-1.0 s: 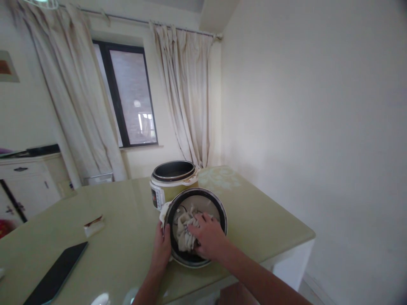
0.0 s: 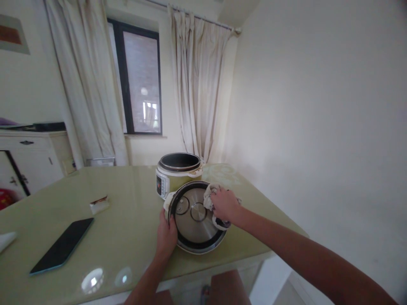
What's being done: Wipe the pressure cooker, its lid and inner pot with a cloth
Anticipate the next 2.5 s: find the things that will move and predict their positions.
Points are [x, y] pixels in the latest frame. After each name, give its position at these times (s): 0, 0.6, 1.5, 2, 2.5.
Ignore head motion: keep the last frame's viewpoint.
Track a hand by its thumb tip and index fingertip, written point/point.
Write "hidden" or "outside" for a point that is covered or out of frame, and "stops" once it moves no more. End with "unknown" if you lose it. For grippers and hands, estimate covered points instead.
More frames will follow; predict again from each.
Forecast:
round pressure cooker lid: [199, 217] [201, 216] [208, 210] [212, 206] [213, 206]
beige patterned cloth: [218, 205] [208, 242] [224, 200] [204, 200] [216, 199]
right hand: [214, 208]/[214, 201] [200, 248]/[200, 235] [224, 200]/[222, 193] [198, 201]/[196, 192] [214, 198]/[215, 189]

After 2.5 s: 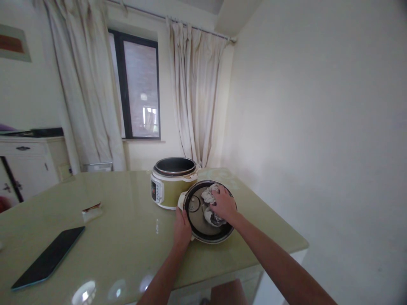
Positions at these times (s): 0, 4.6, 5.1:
beige patterned cloth: [213, 205] [212, 218] [196, 221]
right hand: [211, 204]/[211, 194] [208, 222]/[208, 211] [189, 226]/[188, 214]

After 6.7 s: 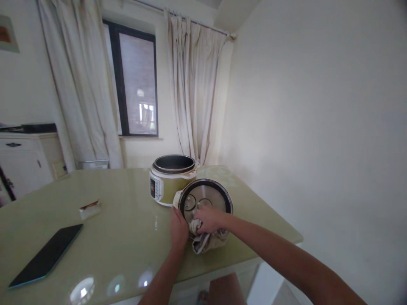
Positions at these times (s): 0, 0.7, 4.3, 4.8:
beige patterned cloth: [205, 235] [206, 200] [196, 214] [205, 192]
right hand: [198, 232]/[198, 224] [205, 214]/[199, 197] [201, 225]/[192, 216] [207, 192]/[202, 188]

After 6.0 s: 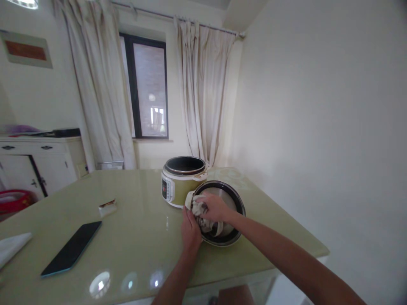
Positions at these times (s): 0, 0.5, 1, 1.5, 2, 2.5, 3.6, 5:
round pressure cooker lid: [218, 213] [218, 212] [219, 213] [217, 214] [218, 213] [216, 212] [208, 215] [206, 221]
beige patterned cloth: [205, 217] [219, 231] [217, 195] [211, 229] [218, 195] [214, 204] [219, 213] [213, 213]
left hand: [188, 211]/[186, 205] [190, 209]/[185, 205] [193, 209]/[188, 204] [188, 209]/[188, 206] [191, 209]/[187, 204] [190, 210]/[186, 206] [221, 220]/[225, 205] [215, 212]/[216, 198]
right hand: [198, 214]/[197, 204] [221, 238]/[213, 230] [220, 196]/[213, 189] [211, 238]/[207, 228] [218, 197]/[215, 190] [209, 213]/[213, 188] [236, 208]/[235, 202] [234, 215]/[229, 211]

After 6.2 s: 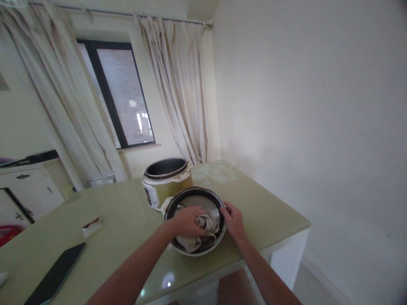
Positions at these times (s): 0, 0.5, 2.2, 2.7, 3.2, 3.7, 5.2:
round pressure cooker lid: [195, 221] [197, 218] hidden [219, 172] stops
beige patterned cloth: [199, 230] [210, 217] [167, 224] [170, 225] [170, 224] [170, 224] [198, 193]
copper-colored inner pot: [167, 169] [167, 169] [167, 169] [167, 169] [164, 168] [160, 146] [192, 228]
left hand: [204, 232]/[206, 221] [215, 221]/[215, 208] [159, 223]/[149, 213] [160, 223]/[153, 213] [160, 223]/[153, 212] [159, 223]/[151, 212] [190, 170]/[192, 168]

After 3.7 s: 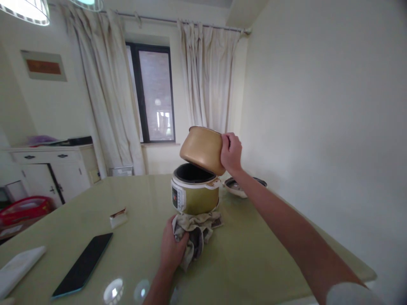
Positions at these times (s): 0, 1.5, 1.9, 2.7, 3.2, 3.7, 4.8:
beige patterned cloth: [196, 234] [243, 211] [240, 201] [233, 196] [242, 211] [240, 201] [231, 189]
copper-colored inner pot: [203, 151] [290, 272] stops
left hand: [185, 231]/[177, 216] [237, 182]/[234, 180] [221, 183]/[217, 186] [233, 127]/[225, 140] [238, 187]/[234, 183] [226, 152]/[233, 160] [217, 151]/[215, 155]
right hand: [225, 137]/[221, 140] [256, 214]/[261, 194] [277, 184]/[269, 185] [236, 219]/[226, 189] [265, 138]/[258, 151] [250, 161]/[243, 165] [253, 171]/[253, 159]

